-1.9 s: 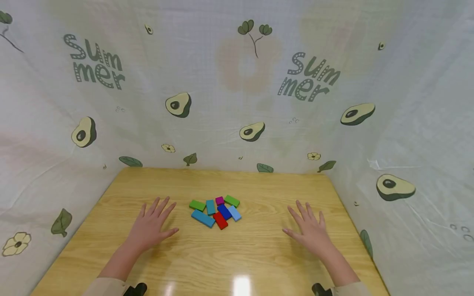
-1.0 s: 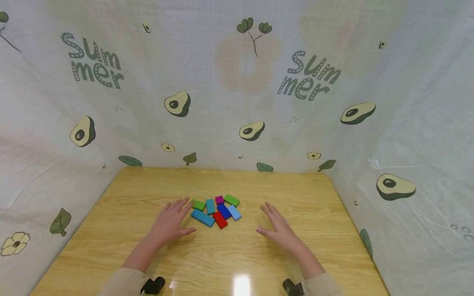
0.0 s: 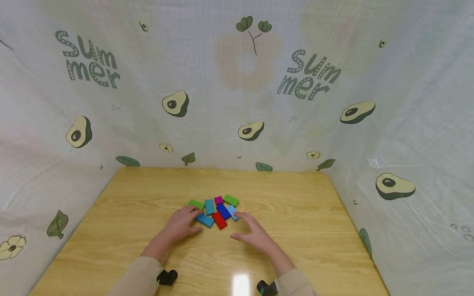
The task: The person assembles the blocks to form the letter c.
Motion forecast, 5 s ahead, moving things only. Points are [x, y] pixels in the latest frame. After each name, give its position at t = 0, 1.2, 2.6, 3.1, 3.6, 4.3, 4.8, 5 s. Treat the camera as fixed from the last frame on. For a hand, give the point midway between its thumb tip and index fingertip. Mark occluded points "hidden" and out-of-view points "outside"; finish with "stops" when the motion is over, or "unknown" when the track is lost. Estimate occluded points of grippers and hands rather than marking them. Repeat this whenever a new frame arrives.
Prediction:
long blue block: [204, 220] [201, 228] [238, 229] [246, 225] [246, 226] [248, 232] stops
left hand: [203, 224] [195, 234] [232, 237] [241, 233] [242, 234] [244, 244] [250, 247] [250, 246]
right hand: [233, 226] [233, 231] [256, 227] [261, 226] [261, 225] [261, 229] stops

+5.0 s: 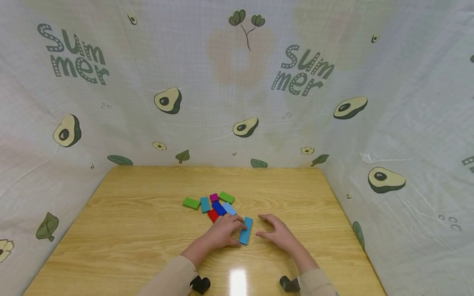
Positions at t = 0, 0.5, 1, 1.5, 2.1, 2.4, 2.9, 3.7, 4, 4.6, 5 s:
long blue block: [246, 231] [246, 229] [241, 224] stops
left hand: [246, 242] [246, 238] [242, 234] [242, 232] [233, 222] [224, 217] [211, 212] [199, 216] [197, 217] [196, 213] [202, 212]

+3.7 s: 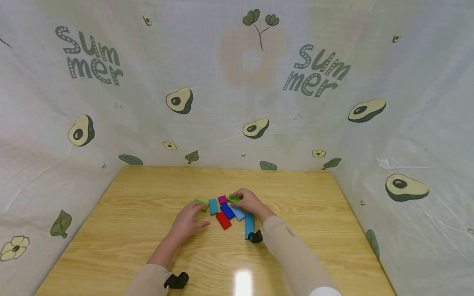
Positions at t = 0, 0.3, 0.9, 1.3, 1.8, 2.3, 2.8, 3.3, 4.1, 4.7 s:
green rectangular block: [235, 200] [234, 200] [234, 196] [237, 194] [248, 201] [260, 211] [267, 222] [266, 232] [262, 243] [258, 248]
left hand: [208, 218] [207, 219] [205, 214] [211, 214] [223, 216] [237, 221] [249, 224] [252, 227] stops
right hand: [230, 204] [230, 204] [230, 200] [234, 198] [245, 204] [256, 214] [262, 225] [261, 235] [256, 247] [253, 252]

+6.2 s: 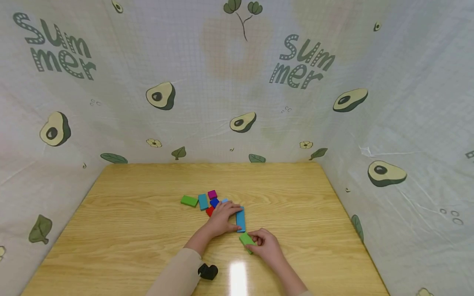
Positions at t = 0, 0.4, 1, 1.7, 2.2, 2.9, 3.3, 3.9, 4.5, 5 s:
left hand: [244, 221] [244, 222] [244, 222] [244, 222] [244, 222] [227, 210] [208, 208] [186, 211] [174, 216] [169, 219]
right hand: [247, 245] [247, 245] [247, 245] [246, 244] [248, 241] [242, 217] [225, 209] [203, 207] [189, 207] [187, 209]

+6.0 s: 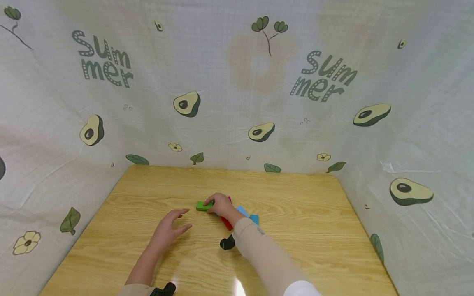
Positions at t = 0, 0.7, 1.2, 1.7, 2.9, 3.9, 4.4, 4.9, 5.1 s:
green rectangular block: [204, 206] [219, 208] [237, 211] [250, 208] [262, 205] stops
left hand: [189, 221] [205, 219] [222, 219] [236, 222] [254, 225] [255, 227] unknown
right hand: [204, 212] [221, 210] [238, 214] [252, 211] [265, 208] stops

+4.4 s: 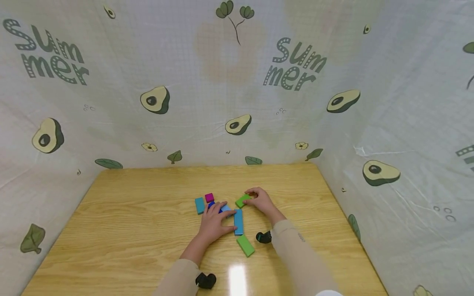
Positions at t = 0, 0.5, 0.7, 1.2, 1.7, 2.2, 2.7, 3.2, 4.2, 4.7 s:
right hand: [245, 199] [245, 199] [244, 199] [244, 199] [243, 199] [243, 199] [244, 199] [244, 199] [239, 196] [220, 207]

